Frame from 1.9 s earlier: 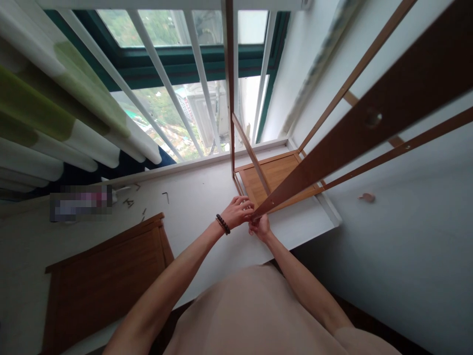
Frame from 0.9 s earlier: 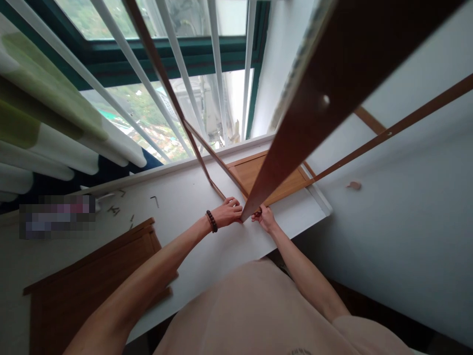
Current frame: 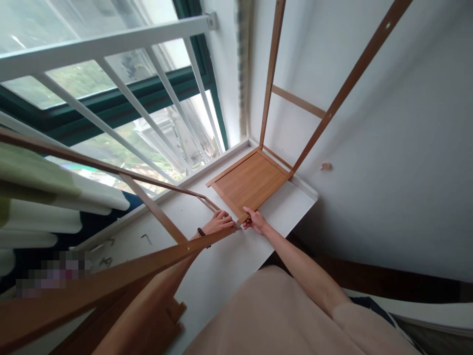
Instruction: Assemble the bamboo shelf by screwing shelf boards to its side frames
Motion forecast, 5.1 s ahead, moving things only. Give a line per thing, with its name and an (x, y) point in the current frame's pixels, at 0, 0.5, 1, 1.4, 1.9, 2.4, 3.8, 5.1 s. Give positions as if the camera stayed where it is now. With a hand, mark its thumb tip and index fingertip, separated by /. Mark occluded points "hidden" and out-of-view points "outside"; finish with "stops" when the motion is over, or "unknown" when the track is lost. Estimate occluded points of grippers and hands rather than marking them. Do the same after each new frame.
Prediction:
bamboo ladder-like side frame: (154, 209) (118, 253) (111, 268) (115, 267) (121, 258) (128, 247) (138, 230) (190, 162)

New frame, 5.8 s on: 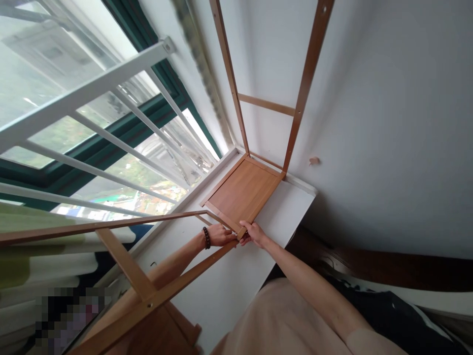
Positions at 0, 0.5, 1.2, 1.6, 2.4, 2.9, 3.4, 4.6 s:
bamboo ladder-like side frame: (127, 263) (159, 222) (216, 165) (215, 166) (226, 166) (226, 166) (210, 175) (177, 199)
bamboo shelf board: (245, 194) (244, 194) (245, 197) (243, 196) (242, 199) (227, 204) stops
right hand: (240, 222)/(238, 231) (241, 223)/(233, 236) (242, 223)/(236, 232) (243, 224)/(237, 232) (245, 222)/(238, 234) (252, 156)/(255, 140) (245, 58)/(242, 90) (160, 251)/(182, 254)

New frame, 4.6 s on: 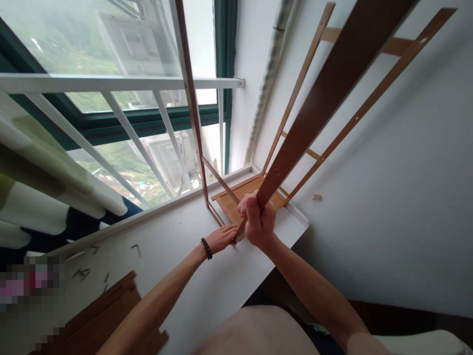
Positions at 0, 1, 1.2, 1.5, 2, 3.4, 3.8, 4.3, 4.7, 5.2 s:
bamboo ladder-like side frame: (222, 182) (210, 189) (220, 184) (224, 181) (225, 181) (226, 179) (229, 178) (232, 185) (229, 191) (217, 196)
left hand: (236, 241)/(237, 240) (236, 242)/(238, 240) (236, 242)/(239, 239) (236, 244)/(240, 236) (235, 245)/(239, 235) (236, 240)/(240, 235) (235, 239)/(240, 234) (181, 271)/(179, 258) (138, 275)/(133, 262) (149, 268)/(148, 259)
right hand: (248, 201)/(249, 214) (225, 222)/(216, 225) (229, 216)/(225, 215) (238, 210)/(238, 215) (237, 212)/(237, 219) (238, 214)/(233, 209) (241, 206)/(238, 208) (245, 209)/(241, 209) (244, 217)/(242, 216) (233, 225)/(232, 222)

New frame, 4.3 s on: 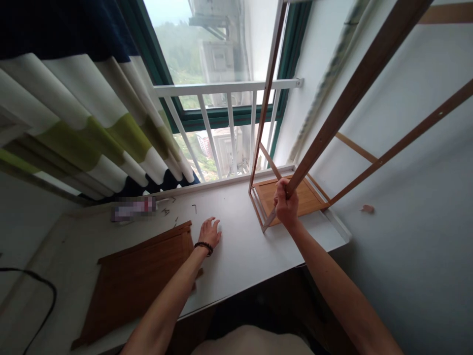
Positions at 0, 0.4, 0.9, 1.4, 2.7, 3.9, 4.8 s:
bamboo ladder-like side frame: (272, 165) (268, 169) (258, 171) (260, 167) (266, 164) stops
small metal hex key: (195, 207) (195, 207) (195, 207) (197, 208) (256, 229) stops
left hand: (218, 232)/(219, 222) (192, 223)/(191, 213) (199, 221)/(199, 216) (193, 210)/(194, 208) (253, 230)/(255, 231) stops
right hand: (279, 187)/(276, 188) (277, 192)/(275, 193) (266, 196)/(265, 195) (268, 193)/(266, 193) (275, 186)/(273, 188) stops

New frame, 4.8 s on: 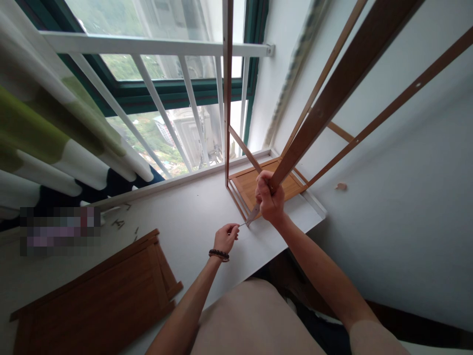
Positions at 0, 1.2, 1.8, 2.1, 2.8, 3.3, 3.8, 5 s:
right hand: (261, 182)/(258, 183) (260, 182)/(258, 182) (261, 181)/(258, 182) (261, 182)/(258, 182) (263, 184)/(258, 181) (261, 182)/(255, 172) stops

